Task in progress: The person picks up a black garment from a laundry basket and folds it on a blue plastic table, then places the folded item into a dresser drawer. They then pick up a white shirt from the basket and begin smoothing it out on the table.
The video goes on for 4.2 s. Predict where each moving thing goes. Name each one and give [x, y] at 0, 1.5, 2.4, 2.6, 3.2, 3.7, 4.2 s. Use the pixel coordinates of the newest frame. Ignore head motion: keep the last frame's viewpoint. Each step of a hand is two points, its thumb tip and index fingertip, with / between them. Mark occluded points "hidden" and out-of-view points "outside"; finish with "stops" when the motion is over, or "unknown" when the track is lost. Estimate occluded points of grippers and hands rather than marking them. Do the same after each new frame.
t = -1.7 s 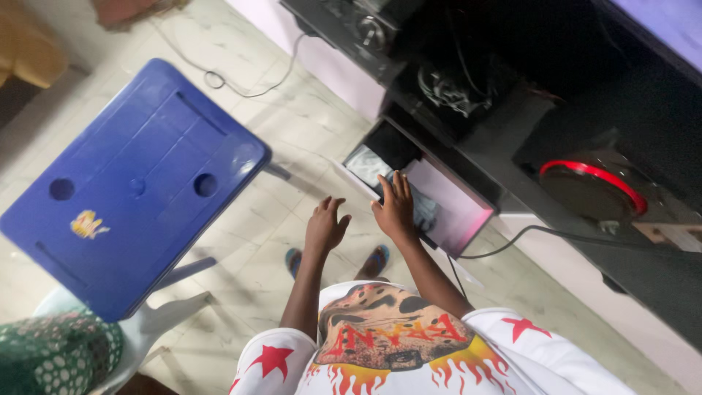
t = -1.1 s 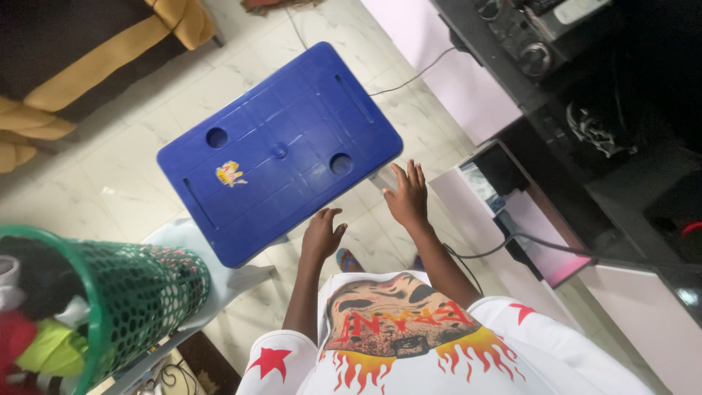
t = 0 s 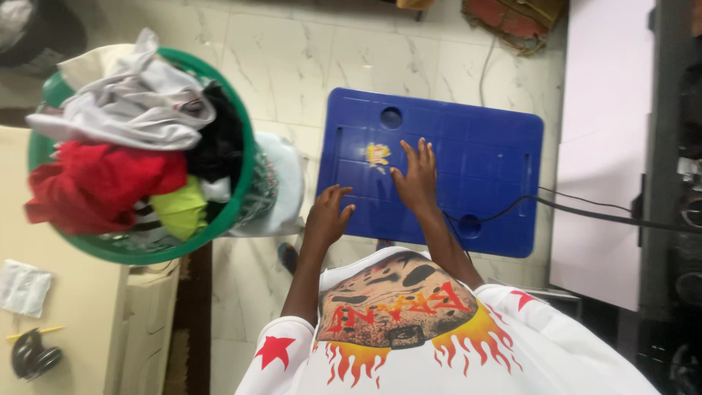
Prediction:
black garment: hidden hidden [59, 71] [59, 71] [59, 71] [110, 148] [71, 146]
white shirt with red-striped trim: [132, 104] [132, 104] [122, 170] [114, 172] [71, 225] [77, 224] [133, 203]
red garment: [101, 184] [131, 195] [90, 213] [76, 220] [65, 202] [85, 191] [98, 258]
cream cloth: [93, 66] [93, 66] [93, 66] [93, 66] [93, 66] [94, 92] [73, 91]
left hand: [352, 207]/[347, 189] [17, 148]/[19, 139] [124, 245]/[125, 225] [117, 247]/[116, 218] [50, 143]/[51, 136] [132, 142]/[129, 132] [27, 167]/[47, 162]
right hand: [392, 171]/[405, 143] [91, 203]/[82, 178] [42, 110]/[60, 84] [82, 115]/[98, 81] [45, 213]/[62, 209] [53, 197]/[72, 191] [172, 117]/[168, 97]

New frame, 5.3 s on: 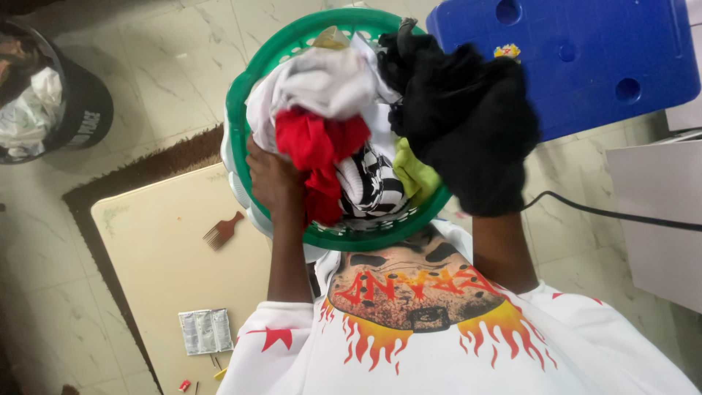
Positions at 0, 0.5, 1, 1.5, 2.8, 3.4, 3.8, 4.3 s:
black garment: [477, 126] [415, 152] [509, 112] [626, 84] outside outside outside outside
white shirt with red-striped trim: [318, 82] outside stops
red garment: [316, 148] outside stops
left hand: [282, 151]/[246, 132] [420, 177]/[371, 131] [471, 107]/[452, 82] [568, 76]/[551, 50] outside outside outside [524, 48]/[517, 56]
right hand: [502, 99]/[490, 85] [425, 140]/[418, 118] [512, 109]/[508, 85] [633, 70]/[640, 58] outside outside outside [632, 9]/[623, 12]

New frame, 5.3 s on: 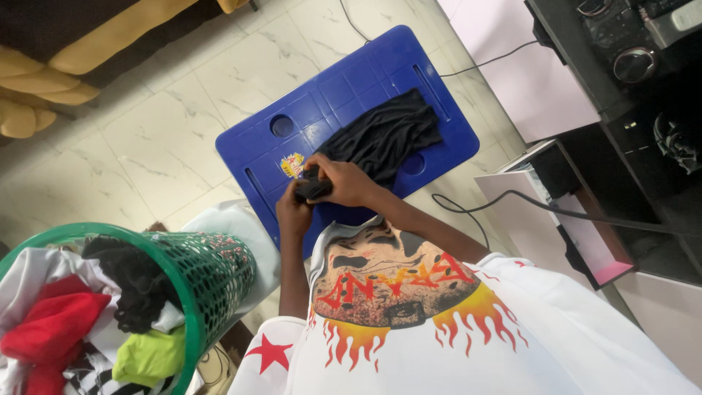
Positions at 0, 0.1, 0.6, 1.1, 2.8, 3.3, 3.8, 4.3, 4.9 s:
black garment: [373, 143] [375, 144] [382, 131] [421, 86] [458, 41] [384, 140] [354, 151] [346, 147] [357, 135]
left hand: [316, 194]/[306, 182] [322, 194]/[311, 183] [328, 98]/[328, 92] [290, 69]/[301, 59] outside [259, 143]/[271, 140] [261, 159]/[268, 153] [317, 108]/[317, 103] [354, 70]/[350, 69]
right hand: [311, 198]/[312, 175] [314, 192]/[316, 177] [441, 101]/[452, 93] [416, 178]/[420, 158] [484, 124]/[491, 108] [335, 224]/[331, 210] [341, 214]/[338, 202] [387, 167]/[387, 159] [408, 136]/[417, 136]

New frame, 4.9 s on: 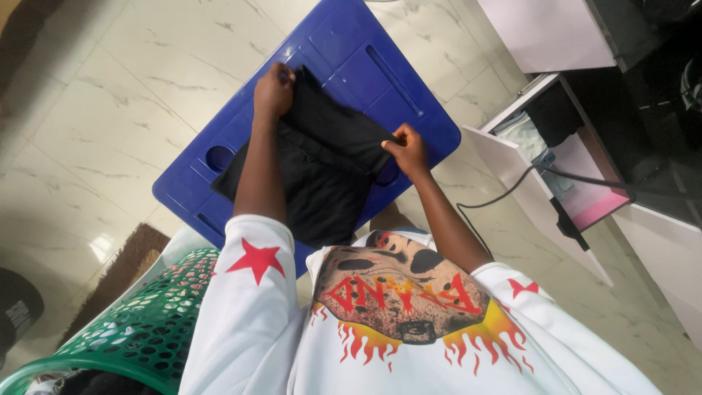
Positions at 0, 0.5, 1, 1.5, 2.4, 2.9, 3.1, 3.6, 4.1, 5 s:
black garment: [320, 159] [325, 146] [325, 147] [323, 153] [324, 161] [320, 162] [316, 166] [310, 170] [311, 160] [321, 147]
left hand: [291, 73]/[287, 71] [290, 63]/[293, 55] [303, 56]/[301, 46] [297, 73]/[279, 51] [339, 244]/[338, 253] [327, 247]/[326, 249] [329, 255]/[320, 256] [271, 161]/[251, 148] [266, 124]/[256, 118] [253, 125]/[240, 122]
right hand: [381, 142]/[392, 139] [390, 132]/[398, 137] [392, 150]/[401, 141] [405, 145]/[412, 134] [383, 175]/[392, 179] [407, 170]/[416, 167] [403, 174]/[419, 163] [360, 184]/[369, 180] [356, 190]/[359, 173] [385, 165]/[394, 153]

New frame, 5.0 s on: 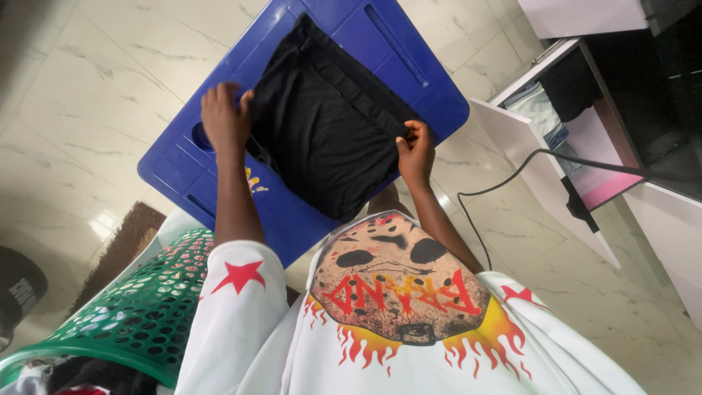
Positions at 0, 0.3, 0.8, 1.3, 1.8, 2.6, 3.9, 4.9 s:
black garment: [327, 118] [312, 123] [298, 128] [304, 127] [302, 133] [317, 115] [315, 155] [277, 128]
left hand: [251, 94]/[236, 91] [230, 127]/[211, 138] [201, 131]/[198, 139] [207, 135]/[206, 129] [207, 127]/[190, 125] [263, 8]/outside [345, 239]/[337, 230] [219, 152]/[223, 148]
right hand: [396, 139]/[406, 124] [332, 117]/[333, 86] [289, 146]/[275, 111] [324, 226]/[316, 219] [318, 202]/[318, 194] [415, 121]/[425, 112] [409, 160]/[402, 159] [292, 66]/[284, 66]

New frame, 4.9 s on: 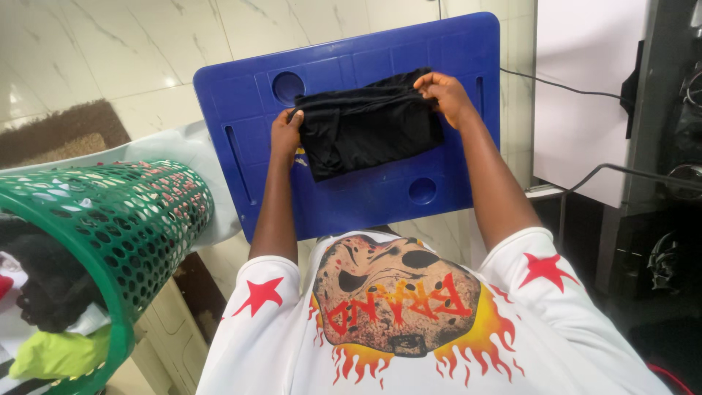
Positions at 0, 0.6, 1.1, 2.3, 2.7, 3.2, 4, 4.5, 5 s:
black garment: [370, 126] [364, 112] [365, 113] [372, 114] [362, 115] [363, 102] [369, 100] stops
left hand: [302, 111]/[304, 111] [306, 98]/[286, 91] [326, 163]/[311, 151] [385, 115]/[369, 81] [423, 77]/[419, 64] [418, 64]/[409, 49] [322, 96]/[313, 74] [329, 83]/[324, 82] [325, 67]/[318, 71]
right hand: [424, 91]/[416, 87] [421, 81]/[427, 68] [421, 130]/[436, 120] [437, 135]/[443, 134] [444, 130]/[450, 132] [398, 115]/[412, 103] [350, 125]/[366, 111] [327, 151]/[331, 148] [330, 149]/[336, 142]

